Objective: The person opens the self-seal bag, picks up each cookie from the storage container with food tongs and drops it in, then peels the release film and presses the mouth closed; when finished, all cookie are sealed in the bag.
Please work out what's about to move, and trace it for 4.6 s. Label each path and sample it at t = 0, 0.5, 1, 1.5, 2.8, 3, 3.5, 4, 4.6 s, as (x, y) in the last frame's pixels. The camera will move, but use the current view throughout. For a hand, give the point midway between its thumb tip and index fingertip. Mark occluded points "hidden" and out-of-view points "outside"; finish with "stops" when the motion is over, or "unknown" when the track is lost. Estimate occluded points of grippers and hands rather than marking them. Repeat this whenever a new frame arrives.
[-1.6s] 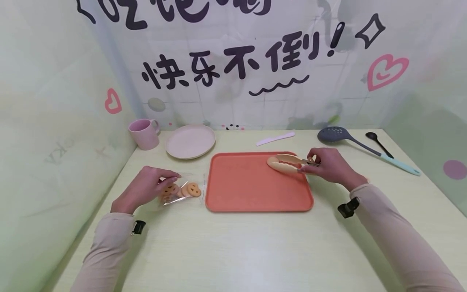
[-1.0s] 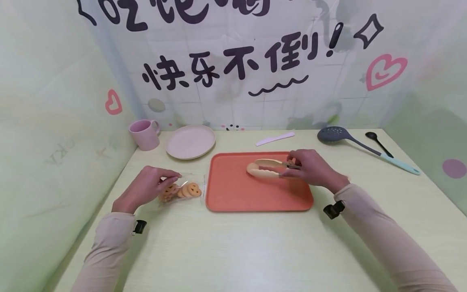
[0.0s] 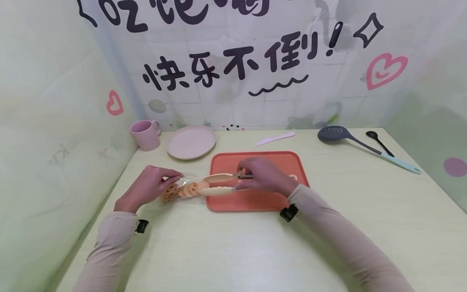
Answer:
beige food tongs: (233, 183) (223, 182) (217, 184) (265, 173) (347, 181) (355, 178) stops
small round cookie: (203, 187) (189, 186) (183, 187) (184, 189) hidden hidden hidden hidden hidden
left hand: (179, 180) (181, 180) (181, 181) (182, 182) (201, 179) (199, 177) stops
right hand: (237, 184) (224, 184) (217, 186) (263, 174) (323, 163) (265, 165) (205, 176) stops

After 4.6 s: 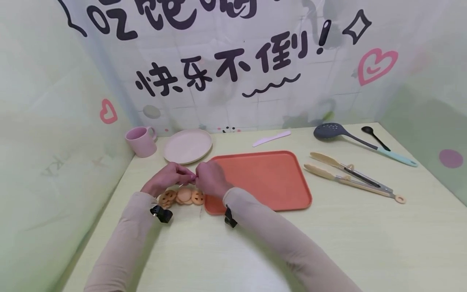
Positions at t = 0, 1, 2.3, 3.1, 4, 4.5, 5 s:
clear self-seal bag with cookies: (182, 196) (183, 195) (174, 185) (162, 179) (174, 173) (201, 169) (226, 170)
thin clear release film strip: hidden (199, 177) (201, 164) (325, 155) (337, 184) (345, 202) (345, 202)
left hand: (195, 178) (186, 170) (150, 157) (150, 148) (159, 136) (185, 129) (197, 147)
right hand: (198, 181) (206, 174) (219, 152) (340, 148) (326, 169) (223, 156) (239, 147)

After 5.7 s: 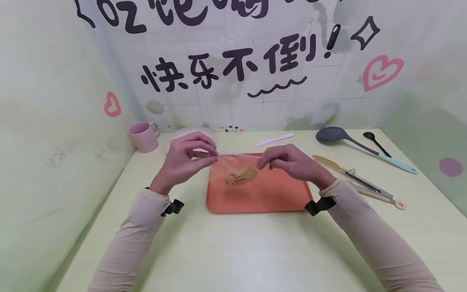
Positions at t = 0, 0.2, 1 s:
clear self-seal bag with cookies: (236, 172) (225, 181) hidden
right hand: (264, 166) (252, 172) unknown

